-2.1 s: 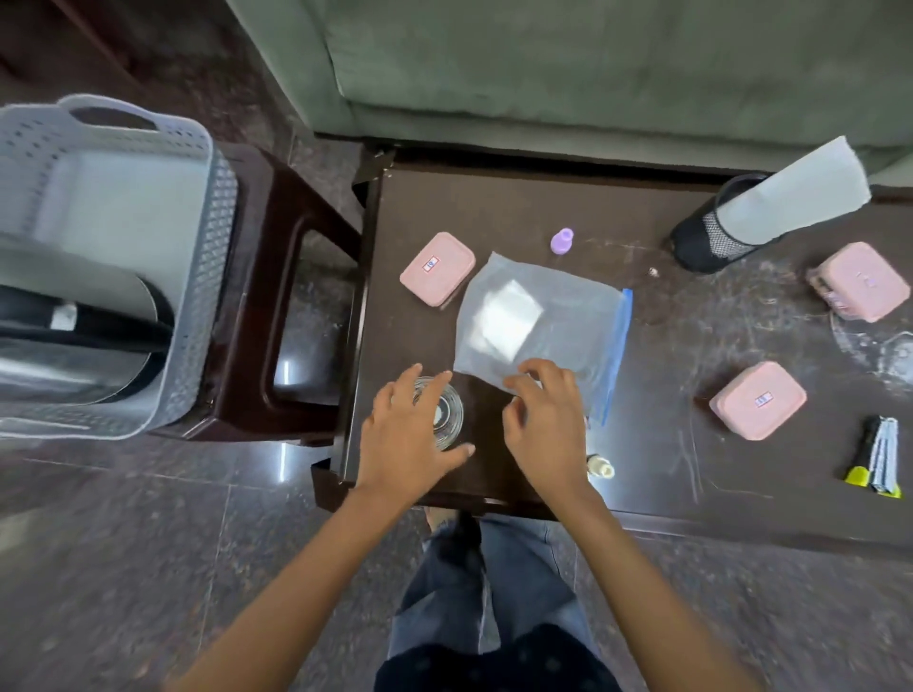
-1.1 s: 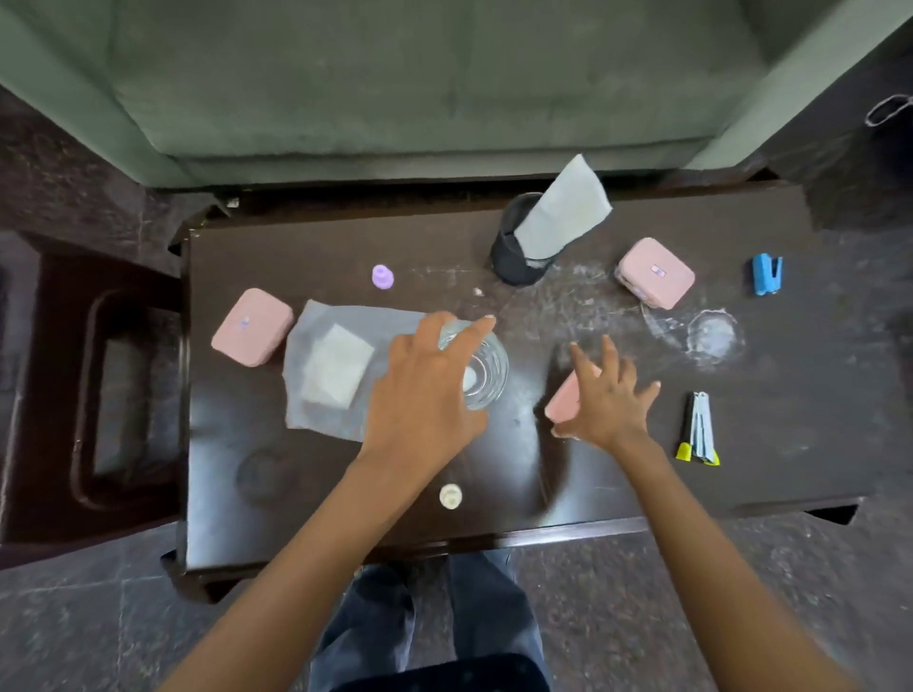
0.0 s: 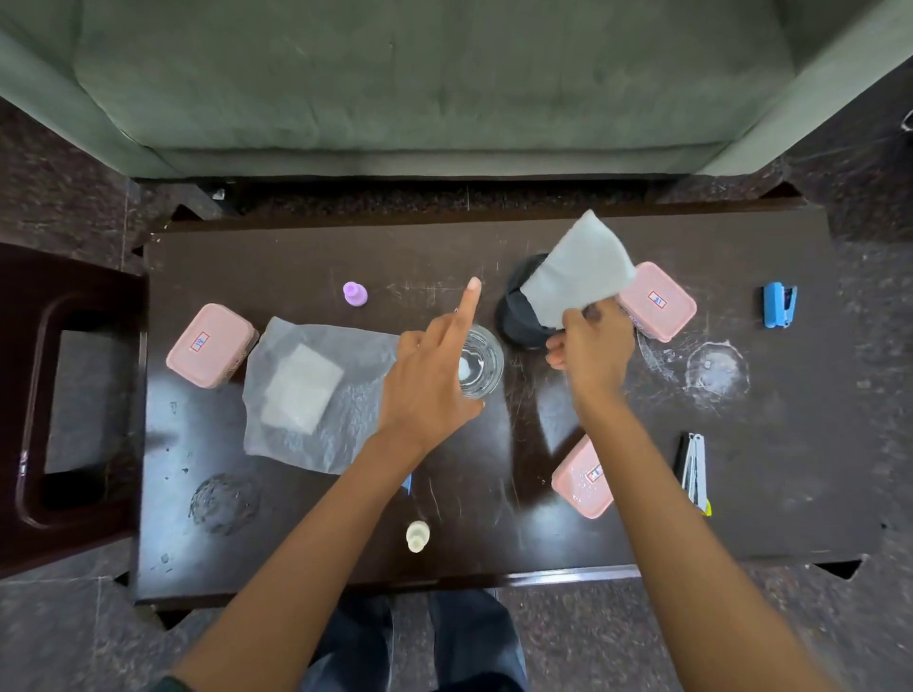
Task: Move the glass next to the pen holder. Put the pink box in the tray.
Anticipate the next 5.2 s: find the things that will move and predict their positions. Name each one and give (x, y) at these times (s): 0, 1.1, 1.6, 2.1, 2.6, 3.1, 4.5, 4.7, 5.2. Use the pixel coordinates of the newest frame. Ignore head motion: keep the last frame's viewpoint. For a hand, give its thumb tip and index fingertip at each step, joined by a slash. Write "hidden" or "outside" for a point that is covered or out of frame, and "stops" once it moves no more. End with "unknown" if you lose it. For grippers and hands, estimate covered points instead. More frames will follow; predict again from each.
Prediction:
black mesh pen holder with tissue: (535, 304) (543, 349) stops
pink lidded box: (211, 345) (211, 345) (211, 345) (219, 338) (231, 345) (340, 351) outside outside outside
pink lidded box: (586, 477) (586, 477) (586, 477) (586, 477) (586, 477) (586, 472) outside outside outside
left hand: (483, 398)/(469, 279) (491, 393)/(482, 287) (428, 361)/(396, 300) (230, 370)/(182, 319) (253, 380)/(165, 325) (363, 385)/(287, 330) outside outside outside
right hand: (573, 323)/(564, 317) (567, 377)/(565, 361) (568, 400)/(602, 379) (428, 470)/(421, 458) (496, 495)/(487, 479) (562, 513)/(600, 433) outside outside outside

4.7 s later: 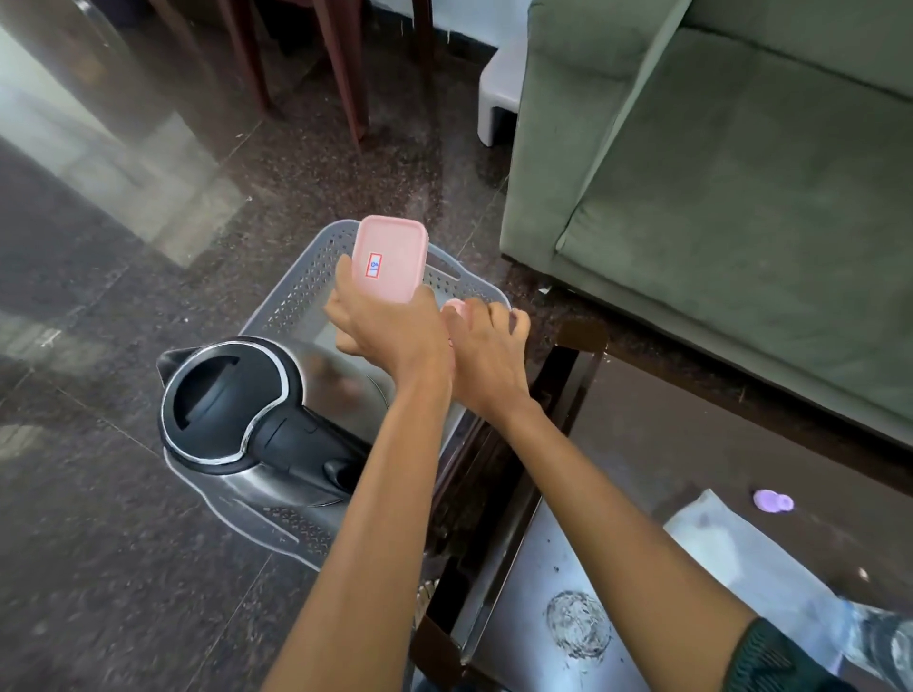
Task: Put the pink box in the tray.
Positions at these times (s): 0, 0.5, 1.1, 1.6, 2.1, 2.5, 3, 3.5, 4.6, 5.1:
pink lidded box: (388, 260) (408, 299) (402, 298) (411, 319) stops
pink lidded box: (455, 314) (462, 343) stops
pink lidded box: outside outside outside outside outside outside outside outside (653, 469) (360, 278)
left hand: (417, 299)/(349, 258) (427, 338)/(368, 299) (430, 346)/(355, 327) (431, 374)/(386, 365) (478, 352)/(477, 317) (828, 513)/(887, 516) outside outside (624, 489)/(604, 397) (395, 359)/(372, 351)
right hand: (442, 356)/(454, 314) (491, 307)/(488, 289) (450, 270)/(437, 280) (453, 283)/(448, 283) (561, 354)/(547, 345) outside/(907, 550) outside outside (659, 468)/(624, 401) (416, 266)/(367, 237)

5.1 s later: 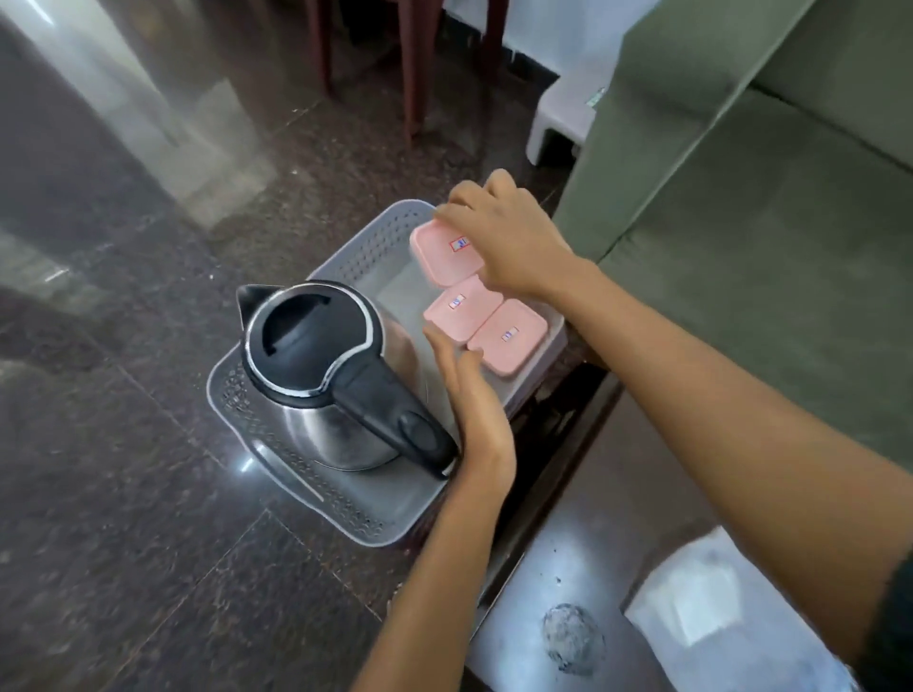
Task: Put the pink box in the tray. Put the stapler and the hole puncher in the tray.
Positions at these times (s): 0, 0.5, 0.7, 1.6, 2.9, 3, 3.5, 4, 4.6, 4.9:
pink lidded box: (448, 250) (407, 282) (418, 289) (427, 279) stops
left hand: (461, 335)/(431, 327) (450, 343)/(430, 338) (444, 327)/(425, 331) (737, 467)/(772, 443) outside outside outside outside outside outside
right hand: (492, 252)/(449, 216) (418, 266)/(392, 255) (426, 263)/(397, 260) (774, 460)/(746, 416) outside outside outside outside outside outside

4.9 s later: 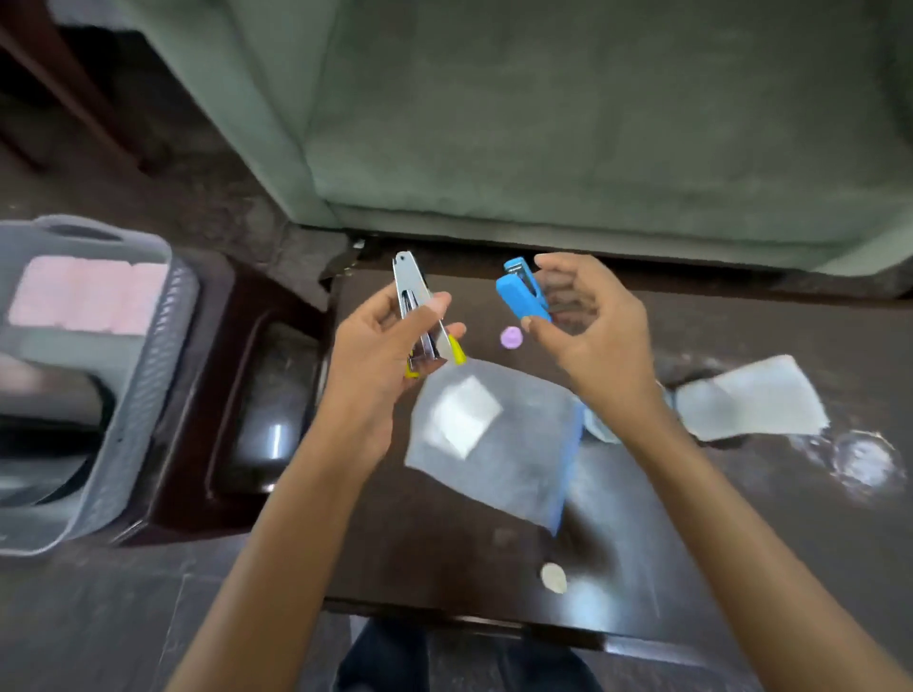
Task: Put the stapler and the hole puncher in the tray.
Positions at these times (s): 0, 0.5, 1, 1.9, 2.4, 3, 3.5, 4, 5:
silver and yellow stapler: (421, 308) (47, 345) outside (49, 334) (84, 335) (86, 345) (95, 350) (121, 350) (121, 350)
small blue stapler-like puncher: (522, 291) (202, 298) (106, 359) (118, 371) (125, 377) stops
left hand: (445, 302)/(446, 291) (124, 336)/(94, 316) (59, 342)/(5, 328) (82, 331)/(27, 312) outside outside (6, 377)/outside (8, 376)/outside (432, 345)/(445, 321)
right hand: (528, 320)/(533, 261) (192, 303)/(173, 286) (98, 335)/(115, 341) (52, 313)/(52, 310) (76, 306)/(77, 301) (96, 334)/(108, 322) (115, 329)/(118, 335) (120, 345)/(137, 346) (506, 382)/(498, 387)

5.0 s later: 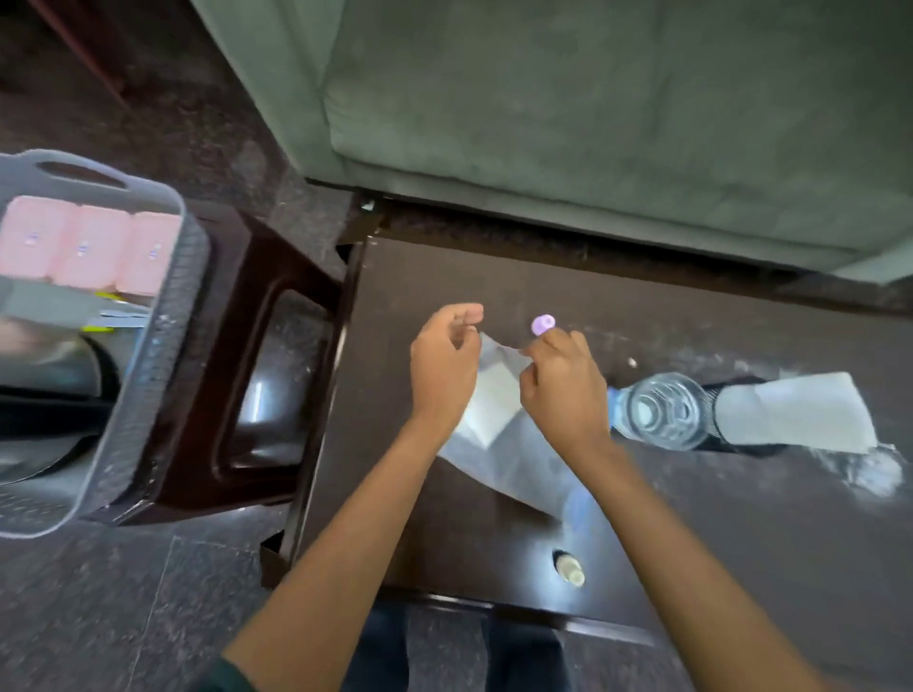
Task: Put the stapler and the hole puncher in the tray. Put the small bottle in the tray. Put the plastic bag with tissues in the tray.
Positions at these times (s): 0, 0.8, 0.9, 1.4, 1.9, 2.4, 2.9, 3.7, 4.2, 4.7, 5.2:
small purple bottle: (542, 325) (549, 331) (543, 345) (498, 350) (226, 308) (56, 315) (55, 318) (61, 273) (108, 351) stops
small cream bottle: (569, 569) (569, 569) (570, 570) (556, 521) (335, 298) (20, 271) (80, 308) stops
left hand: (466, 332)/(481, 308) (553, 330)/(546, 328) (544, 345)/(539, 344) (505, 348)/(498, 343) (238, 315)/(231, 302) (64, 307)/(38, 300) (52, 311)/(42, 306) (108, 344)/(15, 333) (126, 383)/(26, 366) (216, 311)/(221, 284) (477, 350)/(472, 326)
right hand: (544, 377)/(534, 381) (582, 521)/(574, 519) (561, 589)/(570, 570) (559, 537)/(557, 530) (321, 300)/(319, 284) (16, 266)/(0, 258) (65, 297)/(61, 292) (58, 267)/(52, 263) (127, 349)/(124, 338) (278, 305)/(266, 305) (605, 488)/(593, 476)

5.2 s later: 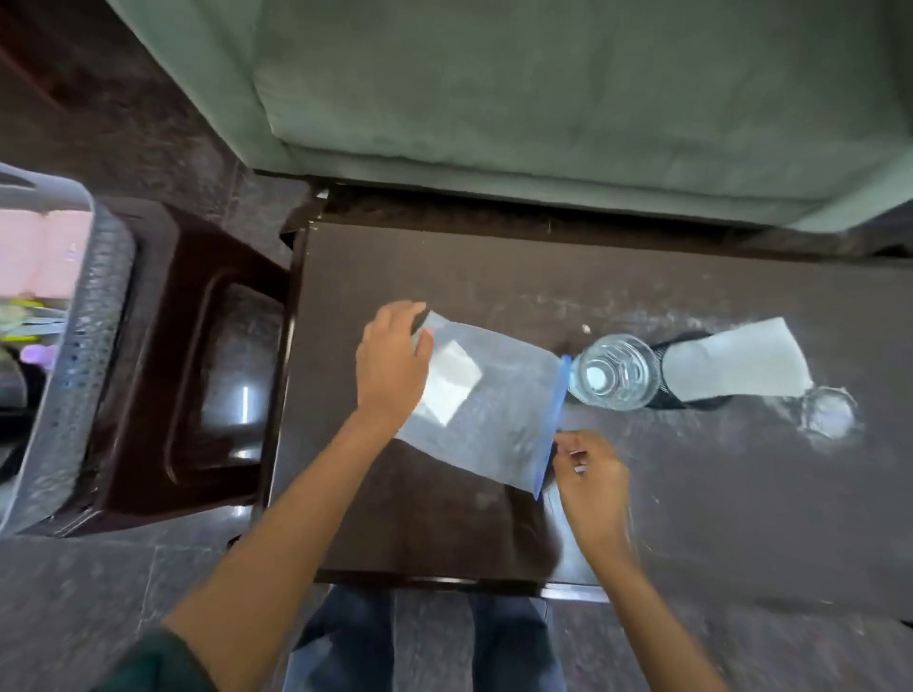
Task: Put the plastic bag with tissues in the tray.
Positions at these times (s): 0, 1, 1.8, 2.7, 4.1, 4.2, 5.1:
plastic zip bag with tissues: (481, 402) (452, 398) (445, 398) (441, 398) (256, 254) (135, 201) outside
left hand: (423, 328)/(419, 304) (421, 380)/(413, 362) (424, 420)/(405, 366) (377, 391)/(372, 372) (82, 282)/(47, 257) (0, 279)/outside outside
right hand: (563, 456)/(551, 445) (518, 420)/(534, 395) (496, 381)/(493, 392) (502, 399)/(498, 388) (202, 272)/(199, 253) (75, 222)/(64, 200) outside

